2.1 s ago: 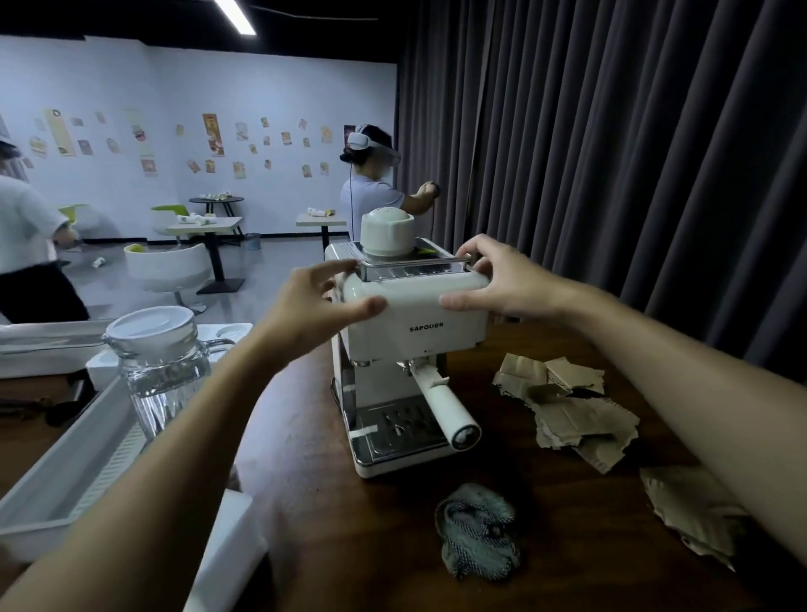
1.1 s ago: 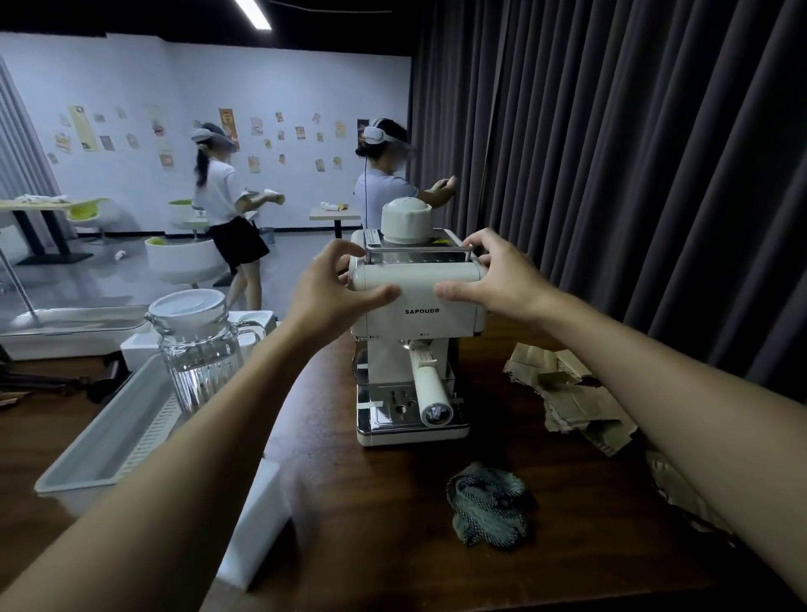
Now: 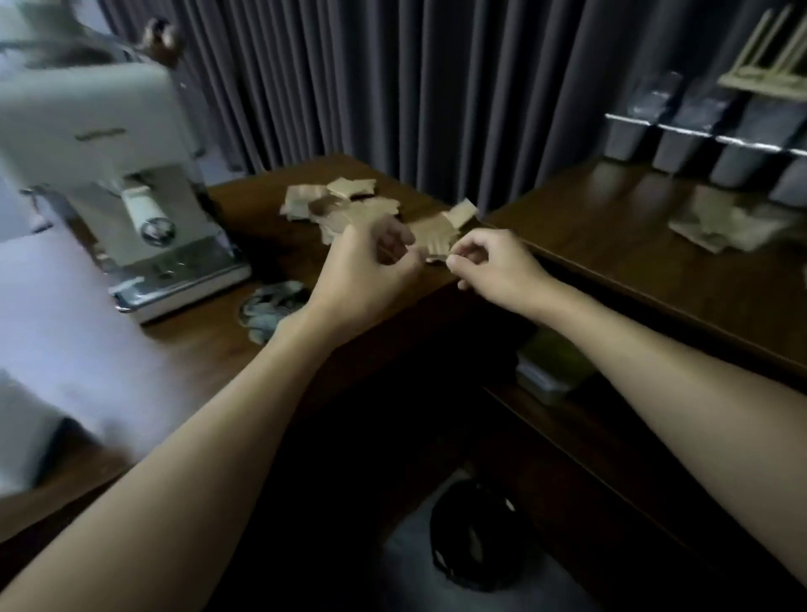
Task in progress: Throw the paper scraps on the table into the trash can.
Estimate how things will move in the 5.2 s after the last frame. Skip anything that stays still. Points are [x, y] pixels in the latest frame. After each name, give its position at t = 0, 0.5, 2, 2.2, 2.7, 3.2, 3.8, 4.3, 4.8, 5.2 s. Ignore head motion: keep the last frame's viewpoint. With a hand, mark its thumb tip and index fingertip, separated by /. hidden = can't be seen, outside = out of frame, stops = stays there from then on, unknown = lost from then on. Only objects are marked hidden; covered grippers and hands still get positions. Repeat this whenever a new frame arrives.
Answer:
trash can with black liner: [479, 533] [479, 533] [521, 440] [540, 409] [571, 433] [525, 378] [498, 347] [499, 348] [502, 348] [488, 353]
small ribbed cardboard scrap: [432, 241] [432, 241] [432, 241] [432, 241] [432, 241] [432, 241] [432, 241] [436, 246] [470, 244] [508, 378]
long flat cardboard scrap: [451, 221] [451, 221] [451, 221] [451, 221] [451, 221] [451, 221] [451, 221] [451, 221] [451, 221] [431, 238]
left hand: [424, 246]/[415, 247] [484, 454]/[481, 459] [446, 413]/[448, 392] [443, 363]/[437, 329] [486, 301]/[497, 286] [462, 293]/[451, 258] [434, 286]/[445, 274] [433, 291]/[438, 276] [437, 288]/[433, 278] [439, 288]/[434, 266]
right hand: [448, 262]/[451, 263] [538, 482]/[536, 480] [569, 423]/[576, 376] [607, 369]/[617, 341] [582, 302]/[569, 256] [517, 274]/[513, 275] [454, 237]/[439, 229] [443, 258]/[431, 241] [483, 265]/[454, 227] [453, 243]/[448, 244]

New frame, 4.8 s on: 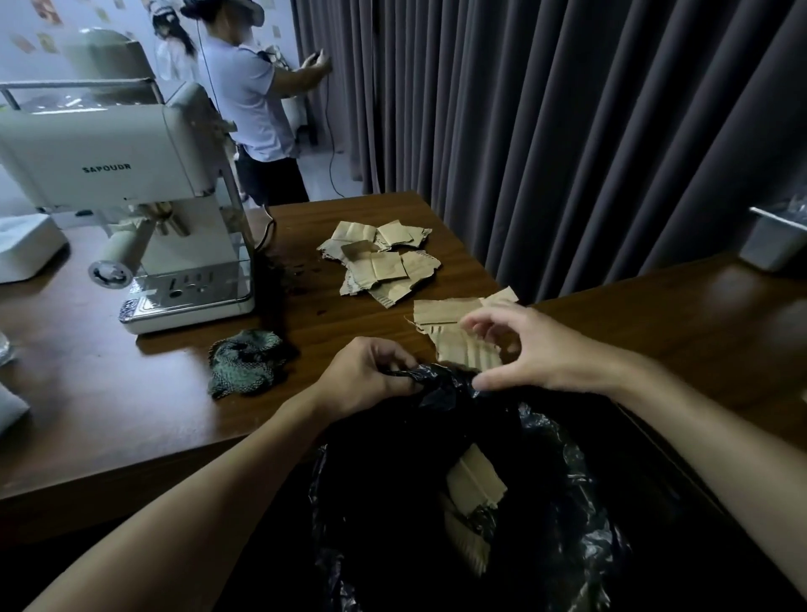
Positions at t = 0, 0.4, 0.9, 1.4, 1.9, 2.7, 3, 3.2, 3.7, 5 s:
trash can with black liner: [464, 498] [440, 501] [449, 498] [456, 498] [453, 499] [439, 487] [437, 483] [438, 486] [438, 485] [432, 503]
small ribbed cardboard scrap: [467, 350] [451, 548] [451, 548] [451, 548] [451, 548] hidden hidden hidden hidden hidden
long flat cardboard scrap: [456, 310] [453, 315] [452, 329] [464, 337] [459, 321] [459, 548] stops
creased rectangular cardboard scrap: [373, 266] [373, 266] [373, 266] [373, 266] [373, 266] [373, 266] [373, 266] [373, 266] [365, 283] [439, 371]
large cardboard scrap with ribbed edges: [405, 278] [405, 278] [405, 278] [405, 278] [405, 278] [405, 278] [409, 274] [403, 299] [409, 320] [394, 312]
left hand: [421, 385]/[420, 372] [420, 388]/[422, 359] [423, 376]/[415, 372] [424, 373]/[415, 376] [403, 377]/[387, 384] [385, 380]/[369, 386] stops
right hand: [469, 383]/[454, 323] [454, 339]/[453, 335] [457, 316]/[460, 312] [464, 349]/[486, 303] [473, 328]/[471, 317] [393, 311]/[389, 284] [400, 311]/[393, 287] [396, 295]/[394, 289] [378, 305]/[374, 286] [423, 313]/[408, 315]

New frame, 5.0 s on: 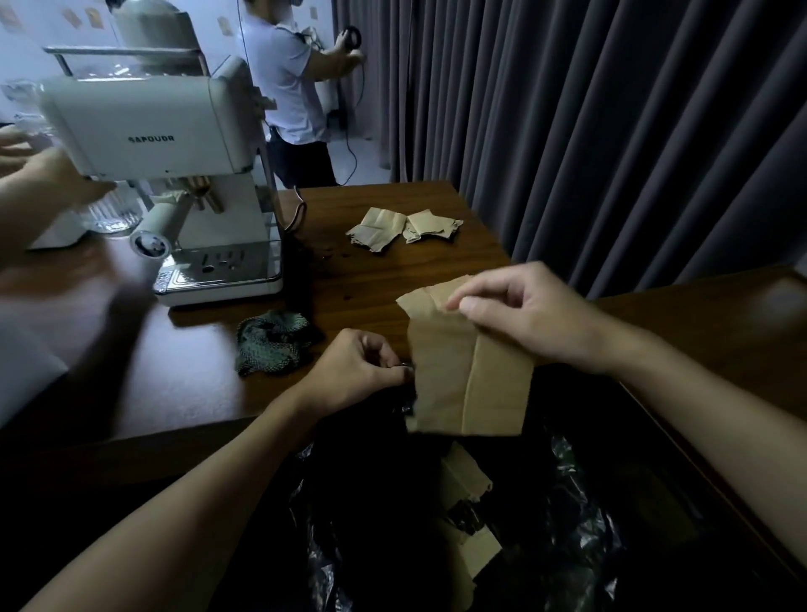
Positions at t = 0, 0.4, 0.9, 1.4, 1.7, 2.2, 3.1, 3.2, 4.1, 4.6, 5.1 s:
trash can with black liner: [451, 498] [455, 494] [455, 496] [455, 496] [452, 494] [449, 501] [438, 461] [438, 460] [446, 474] [449, 480] [450, 483]
creased rectangular cardboard scrap: [467, 366] [468, 559] [468, 559] [468, 559] [468, 559] [468, 559] hidden hidden hidden hidden hidden
large cardboard scrap with ribbed edges: [426, 298] [426, 298] [445, 317] [458, 316] [477, 295] [461, 444] [458, 554] stops
folded cardboard scrap: [377, 228] [377, 228] [377, 228] [377, 228] [377, 228] [377, 228] [377, 228] [382, 226] [388, 260] [430, 298] [481, 345]
right hand: [458, 306]/[443, 307] [457, 310]/[444, 289] [455, 320]/[462, 300] [463, 335]/[489, 278] [518, 276]/[524, 247] [480, 315]/[466, 299] [377, 267]/[379, 236] [376, 270]/[376, 243] [380, 262]/[378, 264] [421, 309]/[416, 253] [471, 306]/[439, 294]

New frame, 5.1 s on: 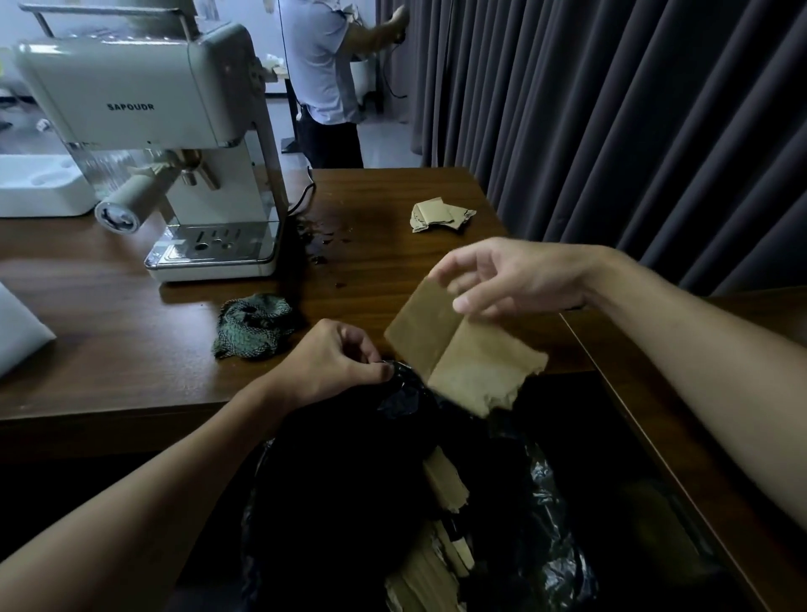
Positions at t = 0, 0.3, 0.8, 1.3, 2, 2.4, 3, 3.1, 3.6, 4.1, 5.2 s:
trash can with black liner: [416, 495] [417, 500] [406, 482] [403, 469] [409, 486] [414, 493] [416, 512] [417, 511] [416, 511] [415, 512] outside
folded cardboard scrap: [463, 350] [413, 479] [413, 479] [413, 479] [413, 479] [413, 479] [413, 479] [413, 479] [413, 479] [413, 479] hidden
creased torn cardboard scrap: [435, 212] [435, 212] [435, 212] [431, 216] [431, 271] [464, 266] [419, 541] [421, 574] [421, 574] [421, 574] hidden
small squarish cardboard scrap: [460, 218] [460, 218] [460, 218] [459, 247] [458, 290] [483, 298] [471, 297] [471, 297] [472, 308] [480, 312] outside
left hand: [395, 370]/[379, 373] [396, 370]/[381, 375] [396, 370]/[380, 373] [396, 372]/[380, 372] [397, 369]/[381, 372] [397, 370]/[380, 374] [396, 368]/[380, 376] [398, 368]/[380, 377] [398, 369]/[381, 376] [398, 370]/[381, 376] [560, 463]/[568, 457]
right hand: [457, 306]/[427, 289] [444, 294]/[434, 283] [426, 252]/[428, 227] [428, 236]/[431, 209] [433, 260]/[430, 260] [467, 261]/[475, 229] [464, 296]/[453, 286] [476, 297]/[466, 274] [470, 314]/[472, 290] [497, 302]/[497, 267] outside/[724, 560]

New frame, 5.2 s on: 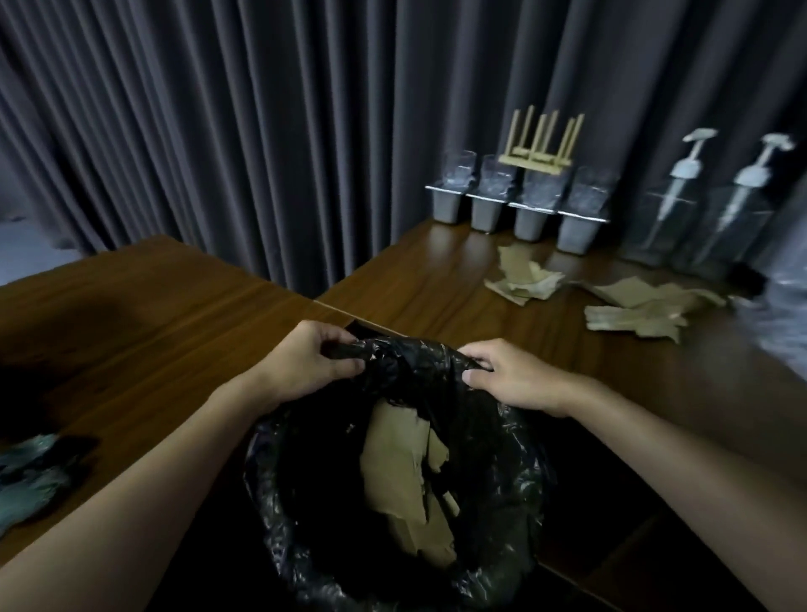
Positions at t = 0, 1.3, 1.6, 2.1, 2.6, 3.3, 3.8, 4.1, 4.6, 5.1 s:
trash can with black liner: [397, 473] [439, 441] [445, 448] [432, 457] [431, 456] [433, 442] [431, 443] [428, 449] [424, 453] [483, 466]
jagged cardboard scrap: [530, 275] [530, 275] [525, 280] [488, 319] [450, 471] stops
curved cardboard scrap: [507, 290] [507, 290] [507, 290] [507, 290] [507, 290] [507, 290] [496, 278] [480, 304] [472, 451] [472, 451]
left hand: [363, 363]/[365, 358] [434, 350]/[435, 344] [439, 352]/[437, 342] [433, 352]/[424, 348] [431, 354]/[422, 351] [432, 354]/[428, 350] [430, 353]/[426, 350] [430, 353]/[421, 352] [430, 354]/[420, 352] [472, 367]/[462, 366]
right hand: [459, 374]/[449, 355] [514, 305]/[520, 294] [514, 314]/[516, 296] [516, 337]/[507, 307] [502, 382]/[491, 353] [493, 307]/[492, 300] [488, 316]/[492, 312] [493, 339]/[489, 321] [496, 396]/[480, 380] [596, 354]/[595, 338]

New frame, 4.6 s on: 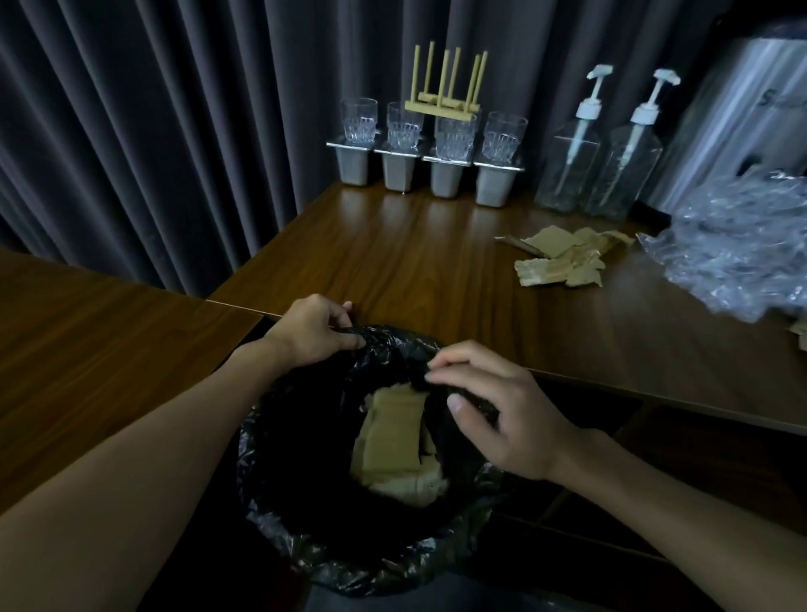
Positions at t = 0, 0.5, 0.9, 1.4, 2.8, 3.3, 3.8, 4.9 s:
trash can with black liner: [372, 458] [439, 457] [462, 452] [456, 449] [435, 468] [440, 467] [454, 463] [447, 460]
cardboard scrap with bent flap: [546, 241] [546, 241] [546, 241] [536, 255] [432, 378] [461, 470] stops
ragged corrugated cardboard scrap: [557, 270] [557, 270] [552, 272] [538, 298] [592, 290] [554, 294] [552, 300] [545, 283]
left hand: [362, 343]/[350, 344] [411, 350]/[400, 351] [444, 347]/[429, 351] [444, 345]/[429, 349] [416, 349]/[408, 346] [424, 350]/[410, 350] [437, 350]/[420, 352] [429, 351]/[414, 354]
right hand: [447, 389]/[425, 371] [533, 312]/[529, 295] [544, 298]/[544, 276] [553, 287]/[548, 281] [524, 391]/[491, 367] [540, 322]/[529, 291] [537, 320]/[539, 289] [533, 299]/[538, 290]

